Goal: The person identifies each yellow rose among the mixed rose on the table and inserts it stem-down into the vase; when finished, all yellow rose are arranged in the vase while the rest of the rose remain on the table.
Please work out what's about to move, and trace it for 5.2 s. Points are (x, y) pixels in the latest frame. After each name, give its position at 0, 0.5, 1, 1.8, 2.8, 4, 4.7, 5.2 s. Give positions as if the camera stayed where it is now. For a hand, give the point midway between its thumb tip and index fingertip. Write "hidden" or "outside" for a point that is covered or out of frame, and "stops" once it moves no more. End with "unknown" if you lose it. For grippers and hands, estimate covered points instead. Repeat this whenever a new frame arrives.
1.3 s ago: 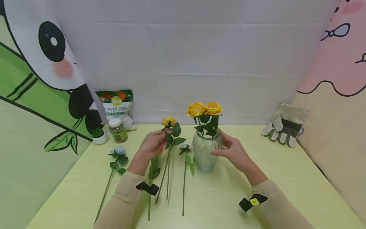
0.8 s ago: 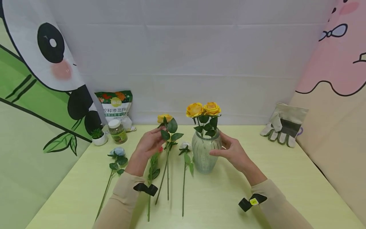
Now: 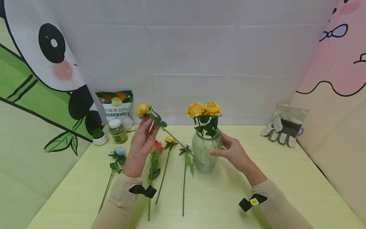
yellow rose with leafy stem: (158, 124) (148, 118) (145, 116) (148, 116) (165, 117) (172, 114) (181, 115) (188, 117)
left hand: (145, 117) (132, 113) (129, 113) (132, 115) (149, 112) (160, 110) (169, 110) (177, 112)

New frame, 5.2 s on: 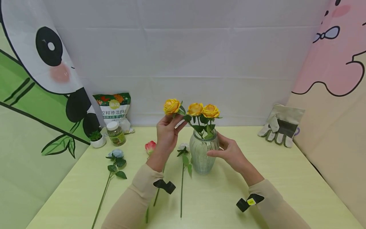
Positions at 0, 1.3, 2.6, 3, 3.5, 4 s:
yellow rose with leafy stem: (185, 118) (192, 118) (198, 121) (196, 123) stops
left hand: (174, 113) (184, 114) (192, 122) (188, 124) (178, 130) (167, 137)

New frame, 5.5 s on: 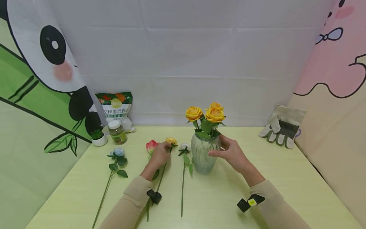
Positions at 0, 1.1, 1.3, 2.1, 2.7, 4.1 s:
yellow rose with bare stem: (166, 160) (167, 158) (167, 158) (171, 154) (170, 143) (145, 118)
left hand: (165, 150) (169, 146) (169, 146) (166, 137) (157, 128) (126, 114)

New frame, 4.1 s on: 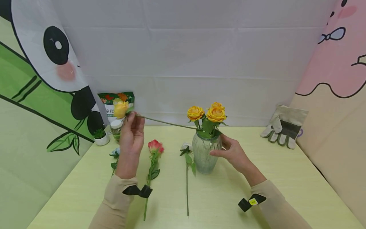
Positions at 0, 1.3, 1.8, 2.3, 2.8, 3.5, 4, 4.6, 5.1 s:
yellow rose with bare stem: (146, 118) (153, 119) (160, 118) (167, 120) (171, 121) (182, 120) (184, 119) (191, 119) (195, 119)
left hand: (128, 114) (134, 113) (144, 113) (152, 114) (154, 114) (169, 113) (172, 113) (181, 114) (187, 113)

